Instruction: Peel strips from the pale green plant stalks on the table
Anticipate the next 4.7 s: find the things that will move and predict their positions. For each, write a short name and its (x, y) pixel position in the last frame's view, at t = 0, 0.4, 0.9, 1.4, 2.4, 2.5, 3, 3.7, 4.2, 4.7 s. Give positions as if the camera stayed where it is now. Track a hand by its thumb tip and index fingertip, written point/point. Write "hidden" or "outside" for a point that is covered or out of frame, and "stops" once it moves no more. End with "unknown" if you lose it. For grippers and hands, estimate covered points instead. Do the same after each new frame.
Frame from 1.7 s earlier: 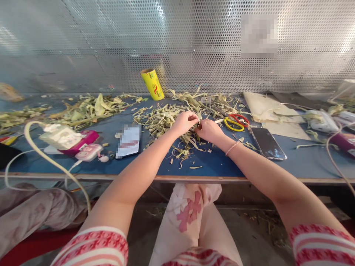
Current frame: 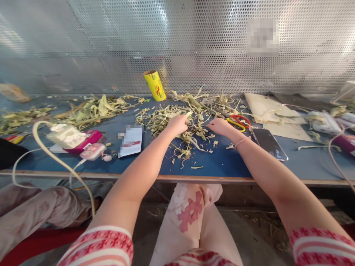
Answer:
pale green plant stalk piece: (189, 117) (189, 117) (199, 125) (201, 123) (200, 119) (200, 119) (200, 120) (199, 123) (195, 122) (193, 117)
left hand: (183, 127)/(187, 125) (183, 126)/(187, 125) (193, 126)/(195, 128) (197, 129)/(197, 128) (203, 120)/(198, 121) (202, 119)/(196, 121) (204, 116)/(193, 121) (201, 124)/(192, 128) (198, 124)/(191, 129) (195, 118)/(187, 125)
right hand: (208, 125)/(210, 130) (208, 126)/(212, 130) (203, 126)/(204, 128) (204, 124)/(203, 127) (205, 121)/(206, 121) (204, 121)/(205, 122) (199, 122)/(209, 127) (201, 128)/(208, 134) stops

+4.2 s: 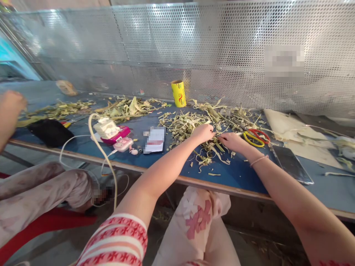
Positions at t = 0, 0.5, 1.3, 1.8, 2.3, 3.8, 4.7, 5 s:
red and yellow handled scissors: (250, 136) (250, 136) (250, 136) (250, 136) hidden (235, 126) (230, 129) (231, 129)
pale green plant stalk piece: (214, 131) (212, 126) (216, 121) (222, 122) (213, 121) (203, 111) (210, 114) (210, 114)
left hand: (216, 133)/(209, 136) (214, 127)/(206, 133) (217, 121)/(210, 128) (225, 126)/(222, 128) (216, 123)/(218, 121) (205, 113)/(204, 113) (213, 116)/(209, 117) (212, 116)/(209, 117)
right hand: (219, 137)/(223, 144) (221, 138)/(225, 143) (226, 126)/(232, 134) (227, 121)/(229, 130) unknown

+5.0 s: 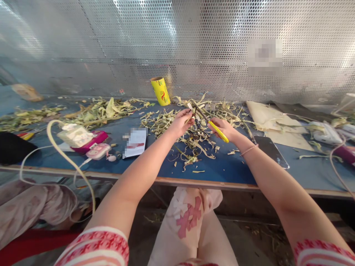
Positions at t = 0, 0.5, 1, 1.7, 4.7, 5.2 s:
red and yellow handled scissors: (212, 124) (213, 124) (213, 123) hidden (221, 130) (222, 129)

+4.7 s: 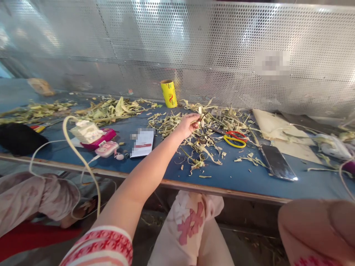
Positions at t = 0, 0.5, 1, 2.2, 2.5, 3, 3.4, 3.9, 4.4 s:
red and yellow handled scissors: (229, 136) (228, 135) (233, 128) (222, 126) (221, 126) stops
left hand: (200, 116)/(199, 117) (202, 119)/(201, 119) (200, 117)/(199, 118) (197, 117)/(193, 115) stops

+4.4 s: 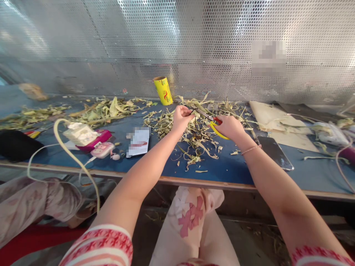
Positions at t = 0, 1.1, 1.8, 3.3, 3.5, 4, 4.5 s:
red and yellow handled scissors: (215, 122) (221, 133) (221, 133) (223, 130) (224, 118) (214, 125) (213, 123)
pale green plant stalk piece: (195, 113) (198, 114) (206, 119) (194, 115) (188, 116) (187, 114) (192, 115)
left hand: (196, 115)/(187, 110) (199, 115)/(197, 114) (207, 122)/(204, 121) (195, 116)/(193, 111) (190, 114)/(186, 111) (187, 114)/(182, 111) (191, 117)/(189, 112)
right hand: (210, 125)/(219, 126) (216, 119)/(215, 113) (210, 114)/(209, 117) (226, 131)/(228, 125) (224, 124)/(230, 115) (210, 130)/(219, 119) (209, 128)/(218, 118)

